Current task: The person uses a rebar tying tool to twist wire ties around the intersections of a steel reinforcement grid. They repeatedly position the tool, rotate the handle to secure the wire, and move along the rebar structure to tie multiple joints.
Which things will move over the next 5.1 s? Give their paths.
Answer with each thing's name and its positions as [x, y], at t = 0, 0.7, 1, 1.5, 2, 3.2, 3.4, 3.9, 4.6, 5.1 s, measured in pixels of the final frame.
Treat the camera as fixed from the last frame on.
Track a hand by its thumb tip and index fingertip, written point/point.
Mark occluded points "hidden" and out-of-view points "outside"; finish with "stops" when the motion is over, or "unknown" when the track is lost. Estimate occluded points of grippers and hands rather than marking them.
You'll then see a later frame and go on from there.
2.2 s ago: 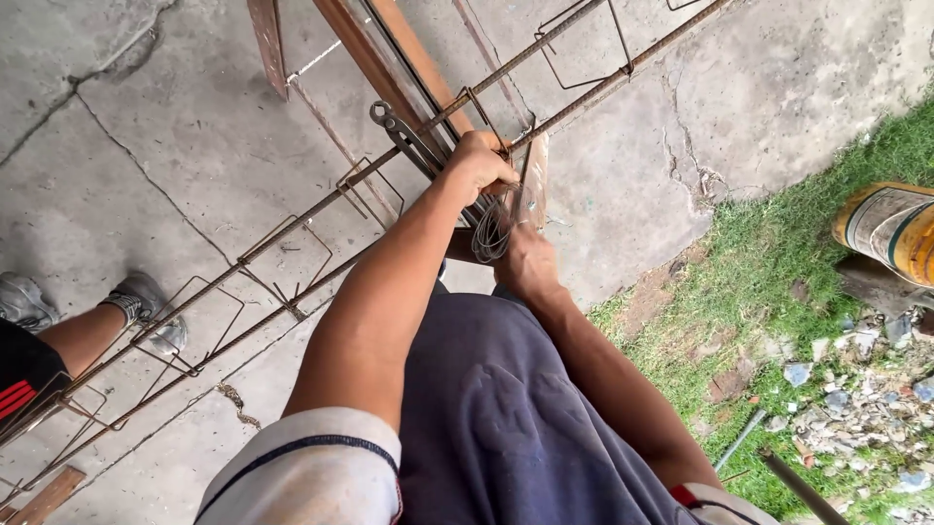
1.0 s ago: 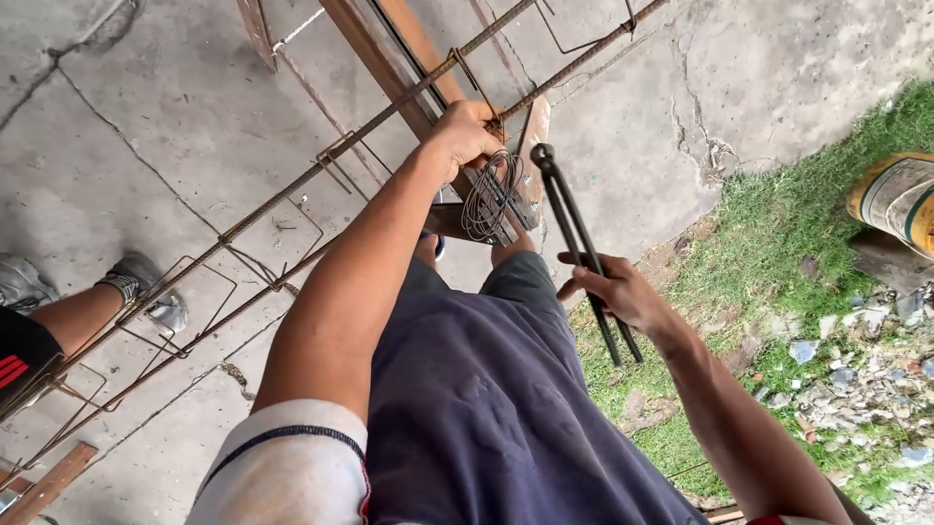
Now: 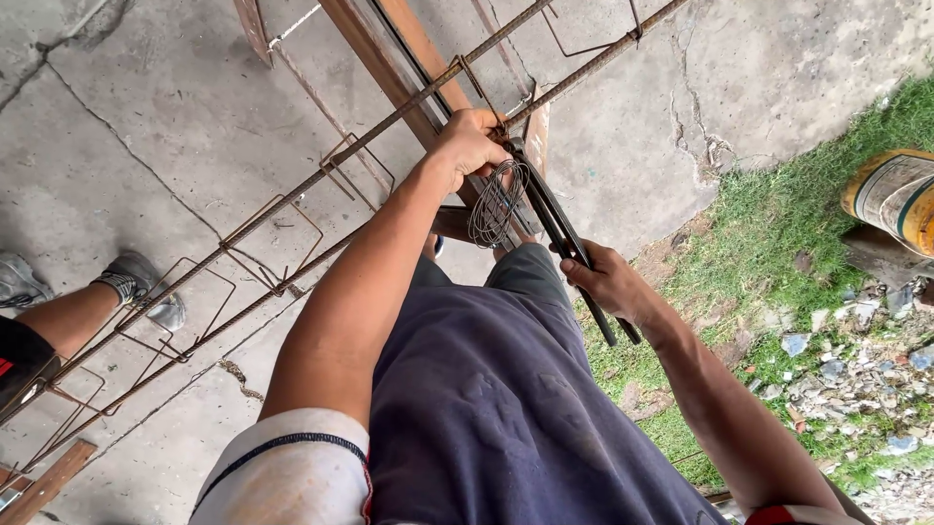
long steel tying pincers: [566, 239] [576, 231] [577, 198] [582, 197] [582, 208] [585, 235] [561, 242] [585, 213] [558, 235] [595, 216]
coil of thin tie wire: [496, 206] [505, 210] [522, 200] [573, 188] [583, 192] [584, 172] [566, 184] [540, 213] [561, 211] [592, 179]
left hand: [511, 166]/[500, 125] [498, 114]/[502, 119] [500, 114]/[502, 125] [569, 146]/[545, 162] [554, 138]/[554, 162] [555, 127]/[558, 149] [557, 133]/[560, 157] [560, 137]/[546, 152] [543, 132]/[545, 158] [566, 120]/[564, 149]
right hand: [561, 266]/[560, 258] [568, 261]/[578, 269] [596, 236]/[612, 239] [604, 238]/[622, 240] [583, 259]/[607, 244] [617, 305]/[585, 265] [614, 272]/[608, 310] [623, 279]/[626, 272] [591, 291]/[567, 289] [634, 280]/[632, 276]

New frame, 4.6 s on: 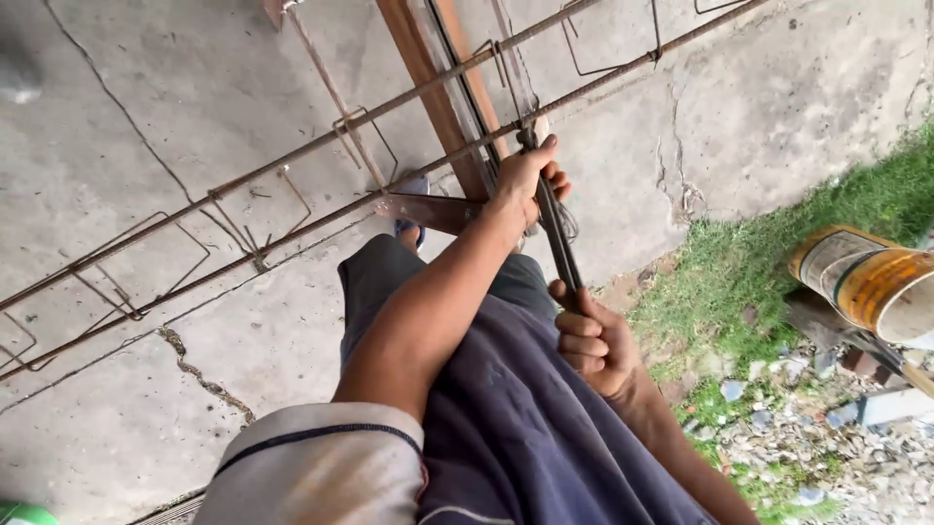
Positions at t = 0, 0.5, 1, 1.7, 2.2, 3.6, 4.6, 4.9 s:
long steel tying pincers: [556, 233] [590, 223] [559, 235] [590, 237] [580, 250] [511, 199] [500, 132] [500, 132]
coil of thin tie wire: [559, 213] [593, 187] [565, 199] [565, 209] [575, 221] [216, 440] [269, 428] [257, 381]
left hand: [554, 133]/[552, 159] [578, 126]/[570, 155] [570, 139]/[571, 164] [568, 146]/[564, 160] [560, 245]/[568, 206] [202, 429]/[214, 445] [247, 398]/[267, 392] [87, 403]/[152, 400]
right hand: [584, 289]/[561, 284] [618, 291]/[616, 287] [591, 288]/[557, 271] [618, 308]/[587, 276] [596, 341]/[584, 312] [508, 223]/[513, 202] [250, 377]/[251, 333] [290, 309]/[298, 323]

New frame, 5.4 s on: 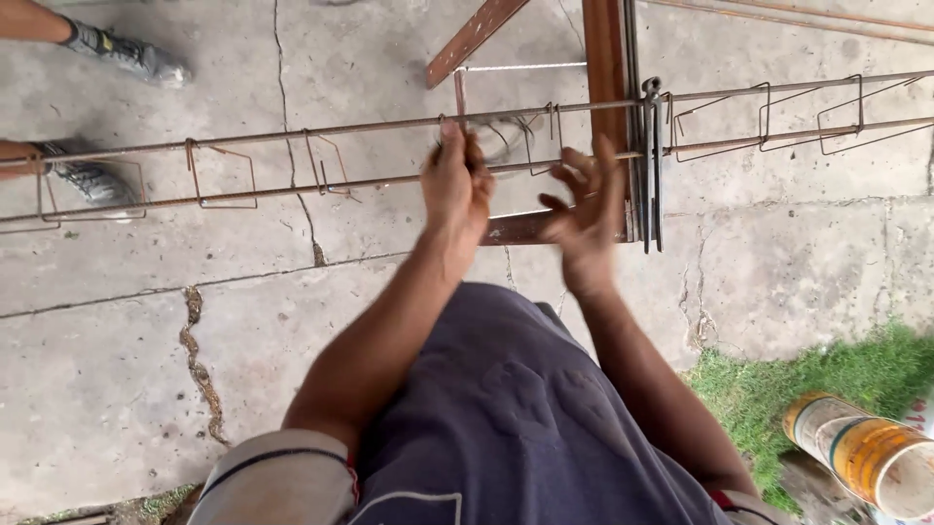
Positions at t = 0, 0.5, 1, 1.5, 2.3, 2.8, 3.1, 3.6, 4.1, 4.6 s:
coil of thin tie wire: [499, 139] [609, 295] [595, 351] [552, 276] [549, 227] [558, 206] [562, 196] [559, 202] hidden hidden
left hand: [449, 123]/[472, 142] [561, 291]/[556, 295] [537, 202]/[557, 239] [486, 112]/[506, 151] [558, 166]/[562, 114] [557, 165]/[564, 125] [560, 161]/[567, 138] [562, 162]/[567, 135] [579, 179]/[575, 161] [546, 182]/[538, 177]
right hand: [551, 222]/[600, 153] [583, 300]/[592, 274] [553, 321]/[544, 329] [534, 237]/[523, 238] [566, 192]/[563, 185] [548, 182]/[549, 174] [550, 170]/[549, 167] [551, 173]/[551, 182] [548, 182]/[547, 192] [554, 176]/[554, 187]

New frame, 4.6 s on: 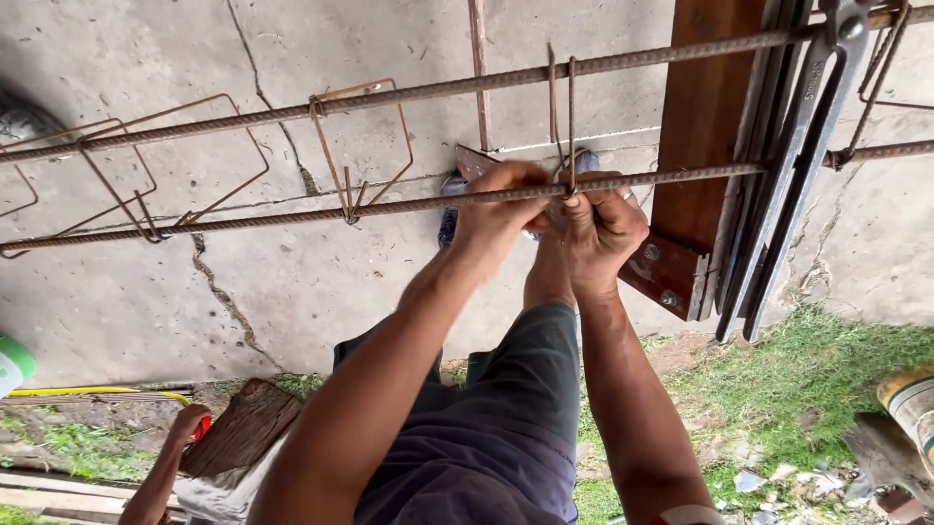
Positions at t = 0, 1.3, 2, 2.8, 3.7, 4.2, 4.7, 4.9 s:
coil of thin tie wire: hidden hidden hidden hidden hidden [549, 304] [501, 284] [510, 303]
left hand: [556, 196]/[548, 179] [529, 197]/[528, 164] [553, 174]/[548, 144] [557, 217]/[570, 197] [581, 214]/[581, 186] [579, 210]/[566, 203] [579, 207]/[553, 215] [582, 211]/[560, 224]
right hand: [572, 191]/[571, 204] [574, 188]/[573, 206] [574, 189]/[574, 201] [573, 186]/[570, 205] [565, 189]/[572, 209] [549, 234]/[552, 230] [528, 222]/[527, 225] [564, 243]/[587, 232]

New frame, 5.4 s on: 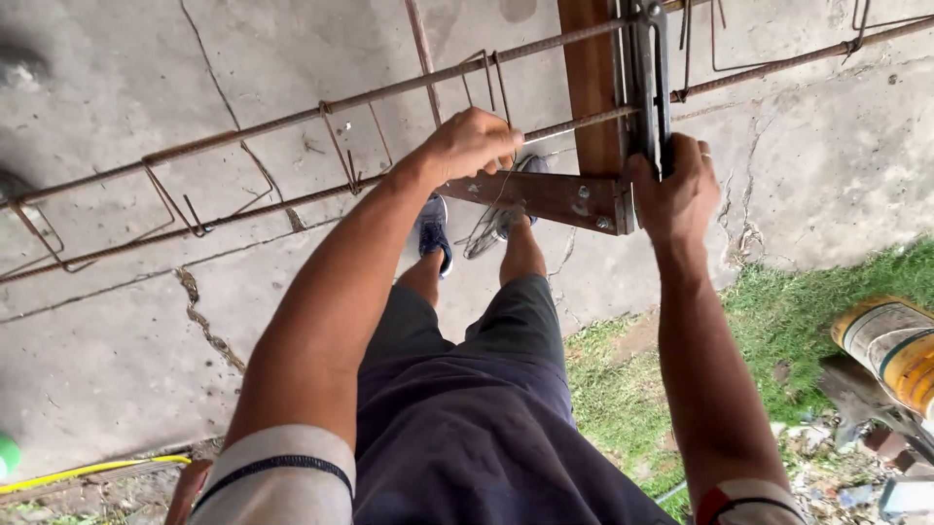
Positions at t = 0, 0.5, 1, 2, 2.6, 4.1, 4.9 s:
long steel tying pincers: [655, 109] [559, 296] [553, 270] [543, 260] [531, 261] [546, 247] [531, 275]
coil of thin tie wire: [489, 229] [492, 231] [494, 229] [487, 229] [487, 224] [562, 228] [567, 247]
left hand: [521, 139]/[512, 158] [518, 134]/[516, 155] [519, 131]/[520, 154] [521, 136]/[522, 154] [502, 158]/[489, 153] [573, 177]/[538, 181] [562, 189]/[540, 208]
right hand: [631, 157]/[662, 148] [549, 308]/[532, 301] [541, 297]/[535, 284] [532, 290]/[534, 263] [511, 284]/[522, 304] [547, 296]/[564, 306] [565, 331]/[539, 353]

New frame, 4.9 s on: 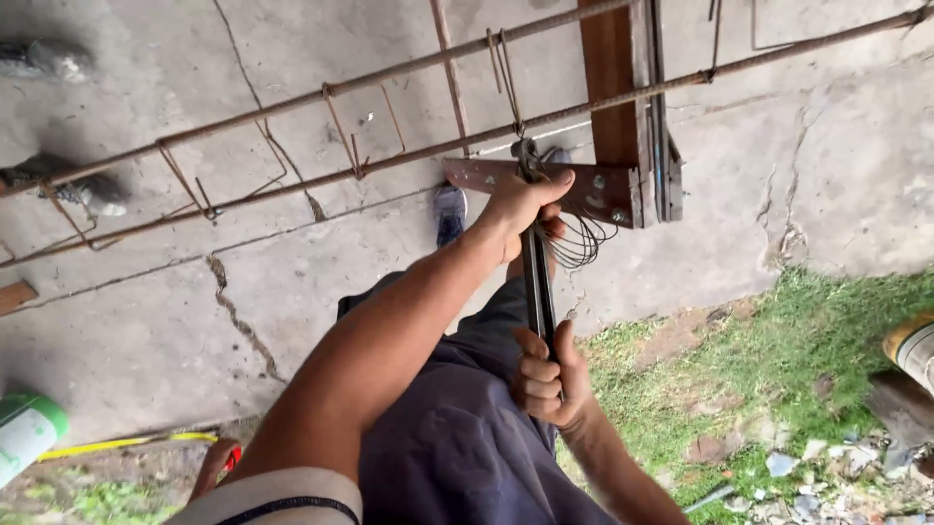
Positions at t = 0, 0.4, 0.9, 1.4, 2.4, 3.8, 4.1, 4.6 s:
long steel tying pincers: [539, 267] [579, 243] [558, 258] [552, 245] [560, 251] [554, 270] [585, 261] [636, 243]
coil of thin tie wire: [575, 236] [550, 236] [546, 210] [566, 236] [555, 233] [551, 252] [560, 256] [222, 216]
left hand: [572, 175]/[550, 196] [555, 173]/[516, 180] [583, 236]/[574, 239] [584, 224]/[563, 222] [571, 189]/[582, 203] [588, 207]/[589, 215] [586, 245]/[616, 223] [298, 248]/[318, 131]
right hand: [572, 326]/[543, 348] [584, 301]/[605, 312] [564, 337]/[569, 332] [545, 317]/[556, 345] [559, 318]/[564, 343] [552, 352]/[525, 327] [547, 341]/[555, 342] [602, 370]/[602, 349]

